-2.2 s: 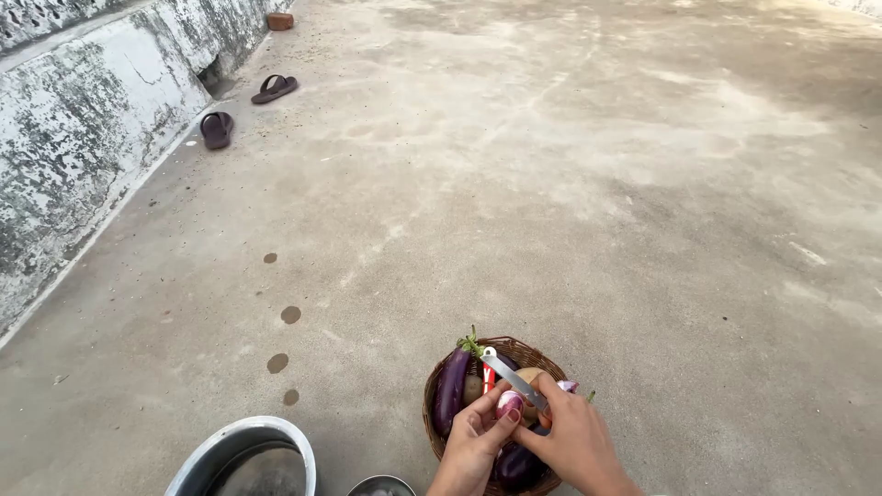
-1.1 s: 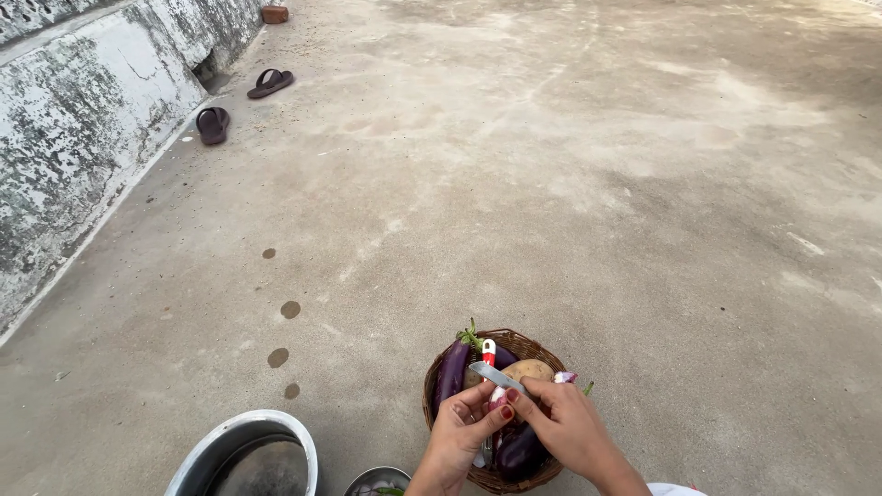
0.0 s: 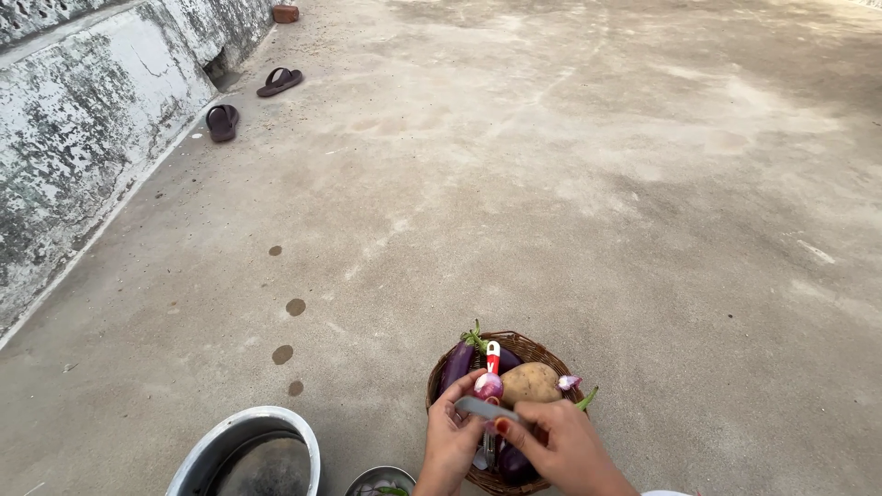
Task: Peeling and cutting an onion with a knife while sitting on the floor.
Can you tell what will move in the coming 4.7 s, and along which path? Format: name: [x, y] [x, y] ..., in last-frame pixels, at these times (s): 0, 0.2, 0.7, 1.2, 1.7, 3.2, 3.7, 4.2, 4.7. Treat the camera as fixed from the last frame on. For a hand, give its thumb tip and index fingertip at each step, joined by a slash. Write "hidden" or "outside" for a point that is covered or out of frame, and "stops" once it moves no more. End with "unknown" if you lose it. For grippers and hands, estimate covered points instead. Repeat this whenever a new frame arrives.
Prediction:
small kitchen knife: [496, 412] [532, 379] [505, 381] [508, 376] [500, 401] [483, 403] [512, 377] [503, 384] [503, 382]
right hand: [498, 434]/[512, 441] [524, 400]/[549, 409] [502, 402]/[528, 409] [510, 391]/[521, 396] [512, 408]/[522, 421] [499, 412]/[513, 422] [529, 388]/[536, 413] [498, 408]/[514, 391] [502, 404]/[517, 401]

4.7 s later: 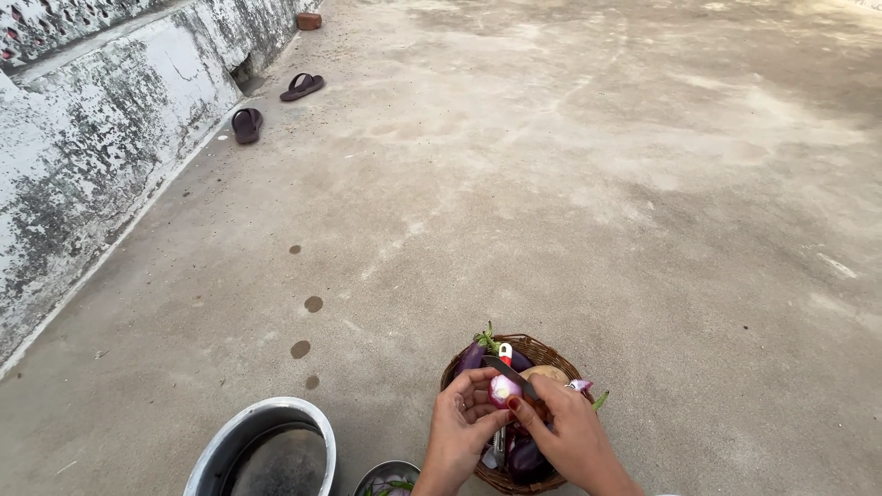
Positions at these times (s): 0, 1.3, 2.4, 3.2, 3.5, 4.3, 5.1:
small red onion: [504, 391] [502, 393] [504, 402] [501, 385] [487, 392] [509, 403] [505, 398]
small kitchen knife: [517, 379] [509, 396] [508, 400] [501, 396] [518, 382] stops
left hand: [510, 411]/[499, 374] [509, 415]/[500, 378] [511, 424]/[503, 387] [507, 396]/[507, 370] [493, 408]/[486, 370] [518, 413]/[518, 388] [512, 414]/[506, 382]
right hand: [515, 399]/[530, 398] [513, 409]/[533, 412] [513, 408]/[532, 421] [519, 404]/[537, 425] [521, 405]/[537, 410] [518, 399]/[535, 424] [519, 406]/[531, 395]

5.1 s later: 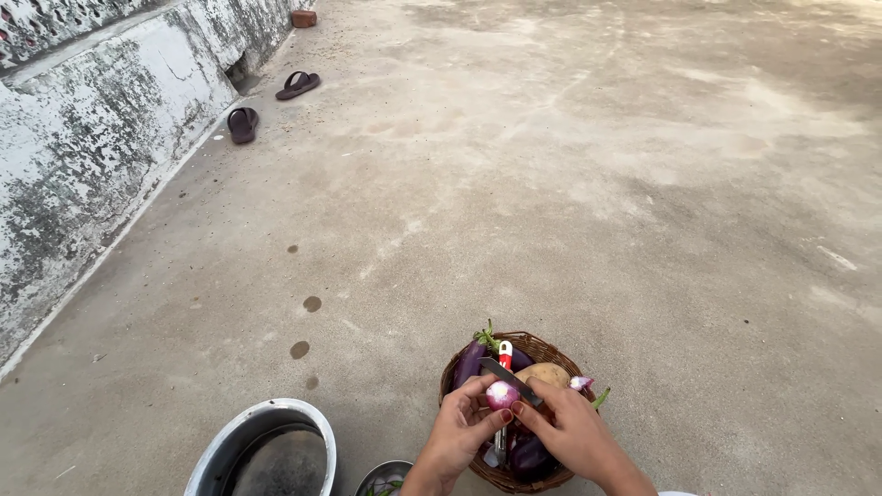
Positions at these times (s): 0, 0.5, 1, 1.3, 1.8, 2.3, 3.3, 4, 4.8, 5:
left hand: [509, 412]/[504, 380] [519, 414]/[518, 393] [510, 405]/[504, 367] [513, 406]/[513, 373] [507, 408]/[518, 379] [507, 405]/[514, 374] [507, 402]/[508, 363] [509, 403]/[509, 366] [508, 409]/[502, 365] [505, 409]/[501, 368]
right hand: [517, 404]/[529, 392] [518, 401]/[523, 421] [524, 417]/[549, 417] [515, 404]/[529, 406] [515, 407]/[521, 384] [513, 405]/[521, 374] [520, 394]/[515, 378] [512, 392]/[529, 398] [516, 389]/[524, 403] [516, 388]/[514, 397]

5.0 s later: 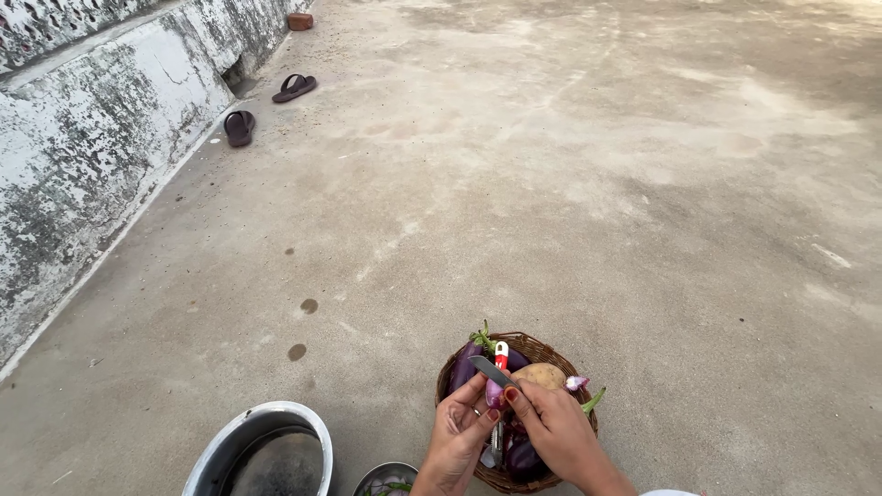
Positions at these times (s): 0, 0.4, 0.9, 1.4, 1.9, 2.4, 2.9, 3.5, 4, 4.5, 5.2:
small red onion: [495, 393] [489, 385] [500, 393] [499, 398] [501, 403] [501, 403] [493, 388] [500, 402] [506, 407] [509, 398] [498, 399]
small kitchen knife: [499, 378] [492, 408] [513, 378] [503, 393] [506, 390] [509, 383] [510, 381] [514, 386] [511, 396] [520, 378] [531, 377]
left hand: [501, 409]/[497, 370] [486, 396]/[487, 367] [503, 408]/[498, 377] [503, 407]/[506, 385] [507, 414]/[516, 389] [509, 405]/[509, 386] [503, 384]/[505, 361] [510, 416]/[514, 383] [516, 415]/[520, 386] [494, 399]/[507, 376] [486, 382]/[510, 389]
right hand: [512, 389]/[510, 398] [506, 426]/[515, 433] [510, 398]/[526, 393] [509, 403]/[524, 422] [507, 408]/[520, 416] [518, 397]/[513, 403] [522, 391]/[519, 407] [514, 413]/[515, 400] [519, 414]/[524, 433] [523, 399]/[516, 411] [529, 393]/[552, 404]

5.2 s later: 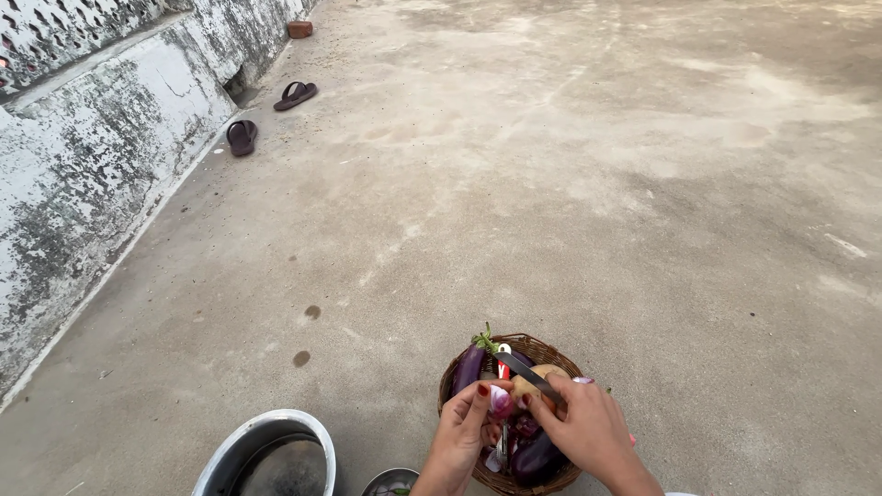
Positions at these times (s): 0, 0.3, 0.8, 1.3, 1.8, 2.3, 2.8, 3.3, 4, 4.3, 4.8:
small red onion: [499, 401] [502, 404] [505, 411] [503, 404] [477, 389] [498, 409] [501, 407] [482, 393] [508, 391] [492, 385] [510, 392]
small kitchen knife: [532, 378] [518, 385] [510, 394] [498, 408] [495, 414] [505, 392] [496, 402] [509, 408] [520, 371] stops
left hand: [485, 383]/[511, 390] [489, 376]/[513, 390] [494, 380]/[508, 408] [491, 377]/[505, 410] [459, 372]/[492, 388] [484, 389]/[512, 402] [488, 385]/[512, 392] [460, 377]/[492, 380] [496, 381]/[517, 394] [473, 377]/[495, 386] [489, 388]/[512, 394]
right hand: [530, 394]/[554, 404] [502, 426]/[523, 402] [501, 434]/[537, 426] [507, 416]/[533, 431] [500, 432]/[523, 439] [495, 432]/[530, 414] [501, 427]/[519, 424] [504, 436]/[532, 434] [524, 386]/[529, 394] [528, 392]/[547, 405] [509, 403]/[513, 399]

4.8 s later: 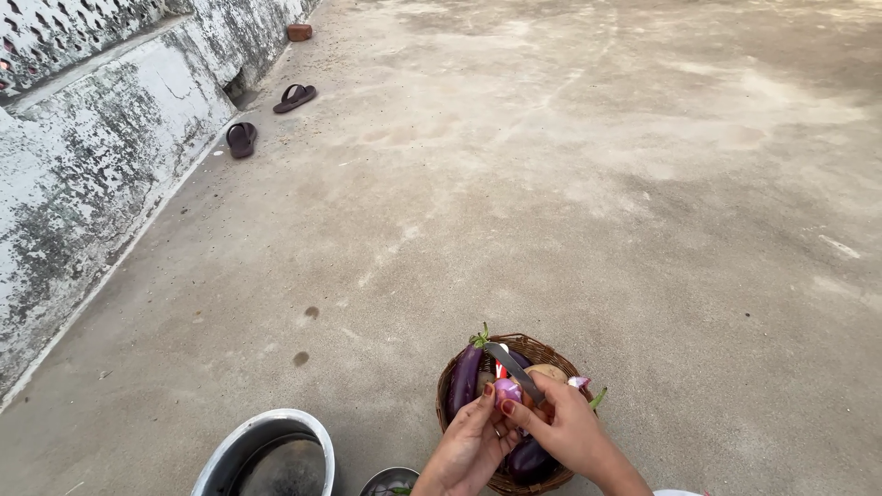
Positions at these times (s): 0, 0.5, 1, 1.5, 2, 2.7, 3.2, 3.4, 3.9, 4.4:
small red onion: [507, 393] [508, 389] [494, 381] [485, 383] [497, 392] [482, 396] [476, 393] [477, 395] [490, 404] [303, 424]
small kitchen knife: [520, 375] [504, 392] [496, 399] [538, 370] [517, 376] [547, 362] [524, 377] [513, 385] [531, 385] [548, 374]
left hand: [486, 389]/[509, 394] [490, 386]/[514, 389] [482, 384]/[493, 390] [466, 379]/[495, 378] [479, 384]/[505, 381] [461, 383]/[507, 387] [447, 380]/[504, 384] [449, 381]/[509, 380] [477, 383]/[503, 400] [319, 426]/[292, 396]
right hand: [506, 403]/[510, 399] [507, 409]/[513, 407] [507, 412]/[521, 416] [539, 385]/[550, 384] [505, 397]/[513, 382] [539, 383]/[548, 371] [513, 405]/[528, 381] [508, 406]/[514, 397] [538, 414]/[541, 384] [548, 399]/[556, 377]

